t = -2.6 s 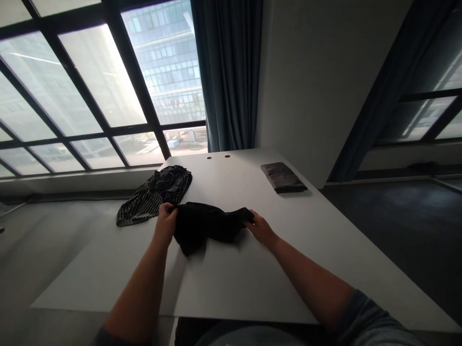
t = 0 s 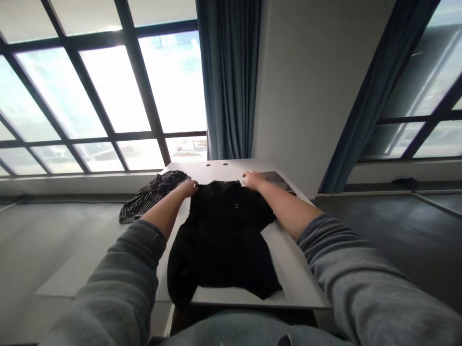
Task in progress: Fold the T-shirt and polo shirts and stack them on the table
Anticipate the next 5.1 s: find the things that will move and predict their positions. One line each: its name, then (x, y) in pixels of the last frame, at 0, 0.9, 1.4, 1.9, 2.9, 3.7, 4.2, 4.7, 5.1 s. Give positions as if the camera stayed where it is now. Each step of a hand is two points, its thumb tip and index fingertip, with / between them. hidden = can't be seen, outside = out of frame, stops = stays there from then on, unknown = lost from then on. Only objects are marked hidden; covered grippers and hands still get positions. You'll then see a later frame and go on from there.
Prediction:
black polo shirt: (222, 238) (230, 256) (230, 252) (229, 253) (228, 254) stops
left hand: (200, 188)/(199, 184) (223, 234)/(221, 228) (224, 222)/(226, 222) stops
right hand: (244, 181)/(244, 177) (242, 238)/(237, 229) (230, 221)/(226, 219) (229, 222)/(227, 222) (230, 224)/(227, 224) (230, 222)/(228, 221) (230, 222)/(227, 217) (231, 224)/(230, 224) (229, 224)/(229, 221)

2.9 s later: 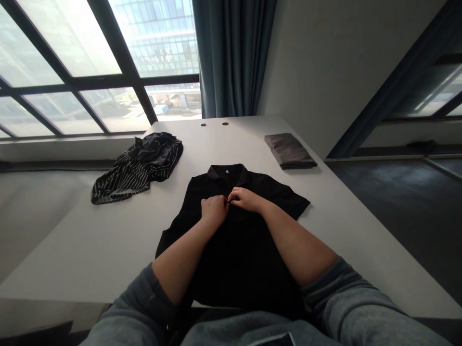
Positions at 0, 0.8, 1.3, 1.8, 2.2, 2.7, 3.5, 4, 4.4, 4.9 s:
left hand: (228, 204)/(226, 203) (227, 203)/(226, 203) (225, 202)/(225, 203) (226, 204)/(226, 204) (226, 201)/(225, 200) (224, 204)/(224, 201) (224, 204)/(222, 203) (223, 198)/(223, 197) stops

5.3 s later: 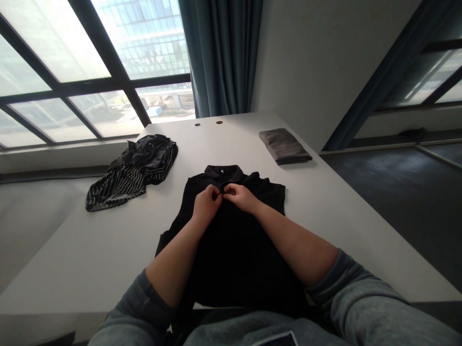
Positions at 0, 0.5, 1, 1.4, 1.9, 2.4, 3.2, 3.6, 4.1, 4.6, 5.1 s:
left hand: (219, 196)/(219, 196) (220, 195)/(222, 193) (221, 195)/(222, 194) (220, 196)/(221, 195) (219, 195)/(219, 197) (217, 194)/(216, 193) (220, 193)/(217, 190) (218, 190)/(219, 184) (219, 192)/(220, 189) (221, 191)/(216, 189) (221, 190)/(216, 185)

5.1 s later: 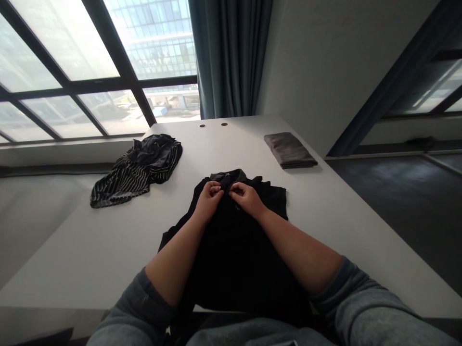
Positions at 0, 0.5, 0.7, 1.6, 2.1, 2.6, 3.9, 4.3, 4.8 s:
left hand: (225, 192)/(220, 186) (224, 192)/(224, 189) (223, 191)/(223, 189) (221, 191)/(223, 191) (222, 191)/(223, 191) (221, 190)/(223, 191) (223, 193)/(221, 195) (227, 193)/(224, 196) (231, 195)/(228, 198)

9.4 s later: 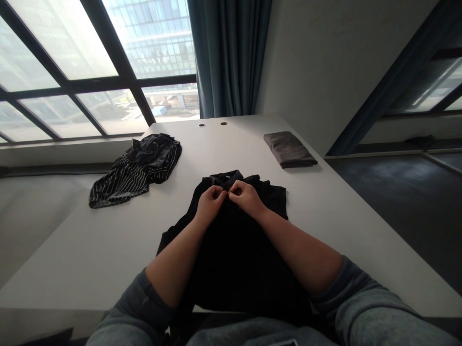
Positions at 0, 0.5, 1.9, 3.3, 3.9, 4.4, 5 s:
left hand: (226, 193)/(224, 195) (228, 193)/(225, 197) (228, 195)/(221, 193) (224, 195)/(222, 190) (224, 196)/(224, 191) (225, 194)/(219, 181) (218, 191)/(221, 192)
right hand: (229, 194)/(232, 195) (228, 193)/(229, 192) (227, 196)/(229, 193) (227, 194)/(229, 191) (227, 196)/(228, 188) (228, 195)/(228, 187) (235, 191)/(231, 185)

